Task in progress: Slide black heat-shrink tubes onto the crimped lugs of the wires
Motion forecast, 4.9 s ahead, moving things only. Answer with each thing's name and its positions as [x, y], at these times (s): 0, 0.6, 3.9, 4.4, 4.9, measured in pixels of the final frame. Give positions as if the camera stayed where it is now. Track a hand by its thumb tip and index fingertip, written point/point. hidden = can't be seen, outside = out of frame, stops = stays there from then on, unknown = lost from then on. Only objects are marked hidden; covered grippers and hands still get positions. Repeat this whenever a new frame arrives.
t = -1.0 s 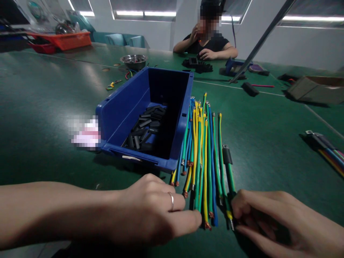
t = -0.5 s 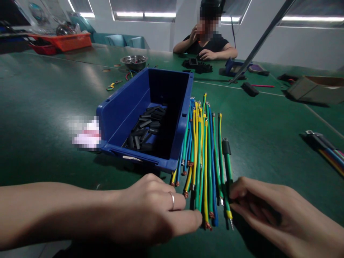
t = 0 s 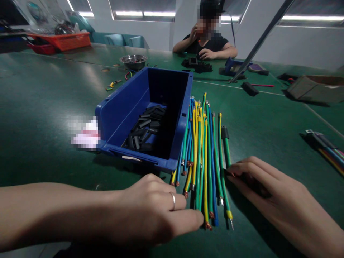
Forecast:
green-yellow wire with black sleeve: [228, 160] [227, 145] hidden [320, 154] [320, 154]
left hand: [188, 224]/[196, 222] [185, 222]/[196, 221] [179, 217]/[200, 221] stops

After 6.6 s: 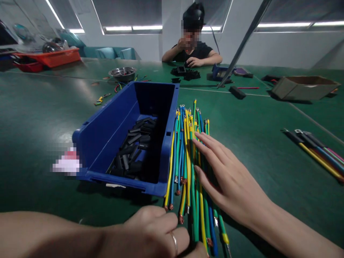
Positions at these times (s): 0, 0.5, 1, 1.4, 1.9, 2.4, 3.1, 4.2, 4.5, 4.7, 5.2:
yellow-green wire with ring lug: hidden hidden hidden hidden [199, 164] [207, 138] [239, 119] [220, 200] [218, 212] [221, 213] [215, 223]
right hand: [200, 170]/[193, 143] [200, 171]/[194, 145] [199, 175]/[199, 165] [195, 185]/[190, 146] [203, 176]/[193, 147] [215, 150]/[208, 142] [230, 140]/[226, 138] [240, 204]/[238, 209] [237, 204]/[237, 204] [235, 203]/[227, 196] [242, 230]/[209, 215]

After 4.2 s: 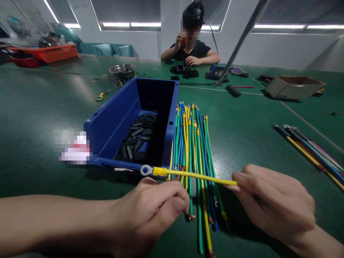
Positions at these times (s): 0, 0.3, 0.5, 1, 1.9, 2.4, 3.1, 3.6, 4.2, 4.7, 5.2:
yellow-green wire with ring lug: [215, 180] [213, 187] [215, 188] [211, 197] [218, 200] [210, 208] [206, 196] [208, 200] [210, 185] [209, 186] [206, 185]
left hand: [184, 201]/[186, 217] [167, 181]/[163, 208] [172, 180]/[161, 211] [183, 196]/[166, 225] [190, 207]/[176, 217] [189, 223]/[182, 224] [188, 201]/[175, 223] [189, 205]/[179, 231] [156, 141]/[153, 140] [133, 128]/[108, 142] [151, 129]/[157, 130]
right hand: [231, 182]/[230, 186] [229, 183]/[229, 183] [227, 183]/[221, 177] [233, 203]/[206, 192] [222, 198]/[211, 193] [230, 216]/[203, 198] [232, 207]/[202, 188] [225, 203]/[204, 193] [221, 192]/[208, 184] [217, 193]/[205, 185] [215, 193]/[205, 187]

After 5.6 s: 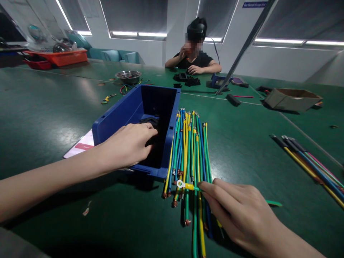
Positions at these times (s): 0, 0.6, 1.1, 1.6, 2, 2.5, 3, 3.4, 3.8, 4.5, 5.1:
yellow-green wire with ring lug: [202, 189] [202, 189] [200, 189] [201, 189] [201, 188] [200, 187] [200, 187] [201, 188] [215, 176] [213, 179] [219, 191]
black heat-shrink tube: hidden hidden hidden hidden hidden hidden hidden hidden [186, 216] [183, 215] [180, 198]
left hand: [150, 143]/[154, 143] [149, 143]/[149, 142] [149, 143]/[156, 144] [147, 143]/[148, 144] [146, 142]/[142, 143] [147, 137]/[145, 139] [150, 136]/[154, 139] [154, 137]/[158, 134] [175, 224]/[181, 224] [171, 226]/[186, 224] [170, 210]/[168, 214]
right hand: [209, 197]/[200, 192] [209, 197]/[199, 192] [208, 196]/[199, 193] [208, 197]/[199, 193] [207, 194]/[198, 189] [207, 194]/[202, 196] [207, 194]/[198, 190] [207, 195]/[199, 191] [218, 184]/[211, 179] [216, 185]/[210, 181] [219, 192]/[211, 190]

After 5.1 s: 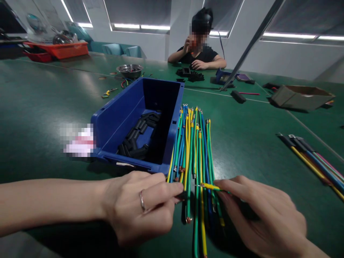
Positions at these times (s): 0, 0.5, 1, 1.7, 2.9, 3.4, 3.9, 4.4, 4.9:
yellow-green wire with ring lug: [224, 190] [220, 189] [220, 188] [227, 187] [228, 188] [226, 188] [234, 185] [236, 182] [231, 186]
black heat-shrink tube: [182, 195] [179, 189] hidden hidden hidden hidden hidden [182, 197] [182, 192]
blue plastic bin: [141, 126] [142, 122] [143, 119] [143, 119] hidden [143, 119] stops
smartphone with lit screen: [81, 143] [81, 143] [81, 143] [81, 143] hidden hidden [72, 122] stops
left hand: [171, 208]/[168, 211] [174, 197]/[173, 199] [180, 195]/[185, 188] [171, 191]/[190, 187] unknown
right hand: [223, 191]/[215, 189] [222, 190]/[214, 189] [219, 190]/[212, 188] [219, 186]/[214, 184] [223, 189]/[217, 186] [222, 190]/[216, 187] [223, 186]/[220, 183] [224, 182]/[221, 178] [225, 184]/[218, 182]

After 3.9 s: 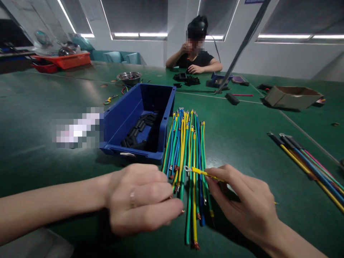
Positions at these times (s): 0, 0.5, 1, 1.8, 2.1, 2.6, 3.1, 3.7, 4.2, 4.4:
yellow-green wire with ring lug: [219, 180] [220, 177] [215, 180] [208, 183] [208, 183] [205, 185] [204, 187] [201, 187] stops
black heat-shrink tube: hidden [173, 190] [173, 186] [174, 181] [173, 180] [174, 181] [175, 182] [176, 184] stops
left hand: [154, 210]/[165, 199] [175, 192]/[183, 196] [175, 182]/[172, 193] [177, 190]/[182, 183] [179, 192]/[181, 178] [180, 189]/[181, 177] [181, 190]/[184, 180] stops
right hand: [210, 181]/[207, 178] [210, 177]/[209, 175] [211, 179]/[205, 178] [212, 183]/[206, 182] [213, 182]/[205, 182] [211, 183]/[204, 186] [211, 187]/[203, 186] [208, 189]/[199, 186] stops

